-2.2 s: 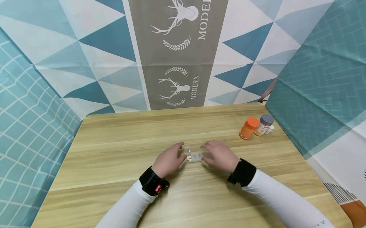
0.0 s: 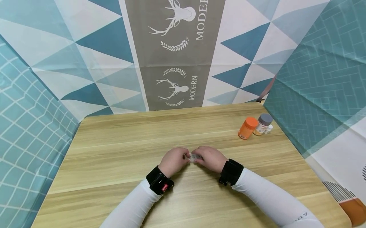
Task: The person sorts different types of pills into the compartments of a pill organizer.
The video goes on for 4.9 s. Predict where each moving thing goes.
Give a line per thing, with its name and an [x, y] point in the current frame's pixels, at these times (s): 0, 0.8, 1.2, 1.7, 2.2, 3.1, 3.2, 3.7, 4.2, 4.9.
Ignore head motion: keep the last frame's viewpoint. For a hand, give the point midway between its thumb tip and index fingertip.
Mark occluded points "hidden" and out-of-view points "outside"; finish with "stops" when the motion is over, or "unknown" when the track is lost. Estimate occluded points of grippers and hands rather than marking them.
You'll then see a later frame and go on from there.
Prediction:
white-labeled gray pill bottle: [261, 128] [261, 128] [261, 128] [261, 128] [261, 128] [261, 128] [261, 128] [260, 130] [261, 130] [207, 159]
gray bottle cap: [265, 119] [265, 119] [265, 119] [265, 119] [265, 119] [265, 119] [265, 119] [265, 120] [266, 122] [212, 150]
left hand: [187, 162] [186, 163] [186, 163] [187, 163] [186, 163] [189, 159] [189, 158] [183, 160] [184, 160] [203, 158]
right hand: [190, 159] [189, 160] [190, 161] [190, 155] [192, 151] [212, 146] [226, 138] [262, 117] [263, 120] [205, 152]

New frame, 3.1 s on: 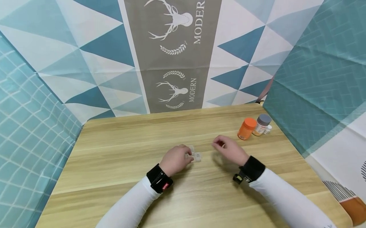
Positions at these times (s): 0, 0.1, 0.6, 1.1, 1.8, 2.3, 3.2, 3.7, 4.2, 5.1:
white-labeled gray pill bottle: [260, 128] [260, 128] [258, 130] [260, 130] [206, 159] [195, 155] [194, 158] stops
gray bottle cap: [264, 119] [264, 119] [263, 120] [265, 122] [210, 150] [200, 148] [201, 152] stops
left hand: [189, 159] [188, 158] [182, 160] [184, 160] [202, 158] [196, 154] [197, 157] stops
right hand: [211, 146] [224, 139] [260, 117] [261, 120] [204, 151] [192, 149] [191, 154] stops

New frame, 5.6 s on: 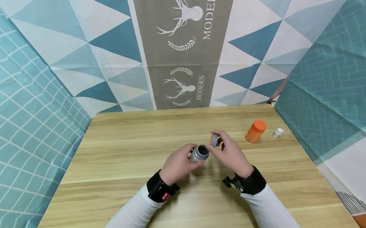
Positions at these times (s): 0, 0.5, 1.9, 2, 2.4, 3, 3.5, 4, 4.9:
white-labeled gray pill bottle: [197, 156] [194, 152] [187, 153] [187, 153] [189, 153] stops
gray bottle cap: [216, 140] [215, 148] [217, 146] stops
left hand: [199, 158] [193, 153] [184, 155] [184, 155] [185, 154] stops
right hand: [207, 140] [210, 151] [198, 156] stops

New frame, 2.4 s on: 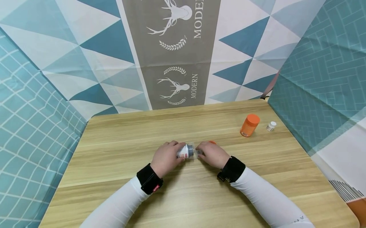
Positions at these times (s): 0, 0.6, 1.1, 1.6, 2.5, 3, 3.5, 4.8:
white-labeled gray pill bottle: [185, 151] [186, 151] [187, 150] [188, 150] [187, 150] [184, 152] [183, 155] [191, 159]
gray bottle cap: [212, 142] [212, 142] [212, 142] [212, 142] [212, 142] [212, 142] [209, 147] [199, 147]
clear plastic pill organizer: [196, 153] [195, 154] [195, 155] [194, 156] [193, 156] [192, 155] [183, 148] [183, 148]
left hand: [181, 152] [183, 151] [184, 151] [184, 151] [183, 151] [180, 155] [181, 158] [190, 160]
right hand: [194, 154] [193, 154] [194, 155] [194, 155] [193, 155] [192, 153] [202, 146] [192, 147]

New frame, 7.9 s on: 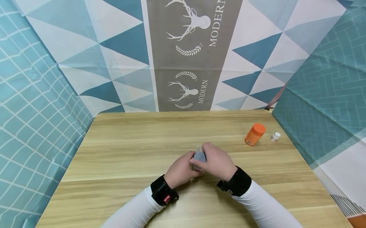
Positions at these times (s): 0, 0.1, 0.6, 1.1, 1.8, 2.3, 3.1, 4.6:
white-labeled gray pill bottle: [196, 167] [197, 167] [197, 168] [195, 166] [196, 166] [197, 166] [224, 165] [268, 137]
gray bottle cap: [200, 158] [199, 160] [200, 161] [200, 160] [200, 161] [201, 161] [229, 156] [273, 129]
left hand: [199, 166] [199, 165] [199, 165] [200, 164] [199, 164] [199, 166] [195, 163] [186, 158]
right hand: [194, 160] [194, 157] [194, 162] [191, 162] [193, 163] [193, 163] [221, 156] [277, 131]

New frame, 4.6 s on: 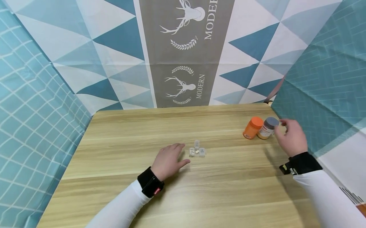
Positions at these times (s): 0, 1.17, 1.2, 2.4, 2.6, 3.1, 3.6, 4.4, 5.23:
left hand: [184, 154] [190, 156] [190, 156] [190, 155] [190, 155] [195, 155] stops
right hand: [275, 124] [194, 148] [194, 149] [192, 153] [195, 152] [198, 153] [199, 154] [199, 145] [231, 154]

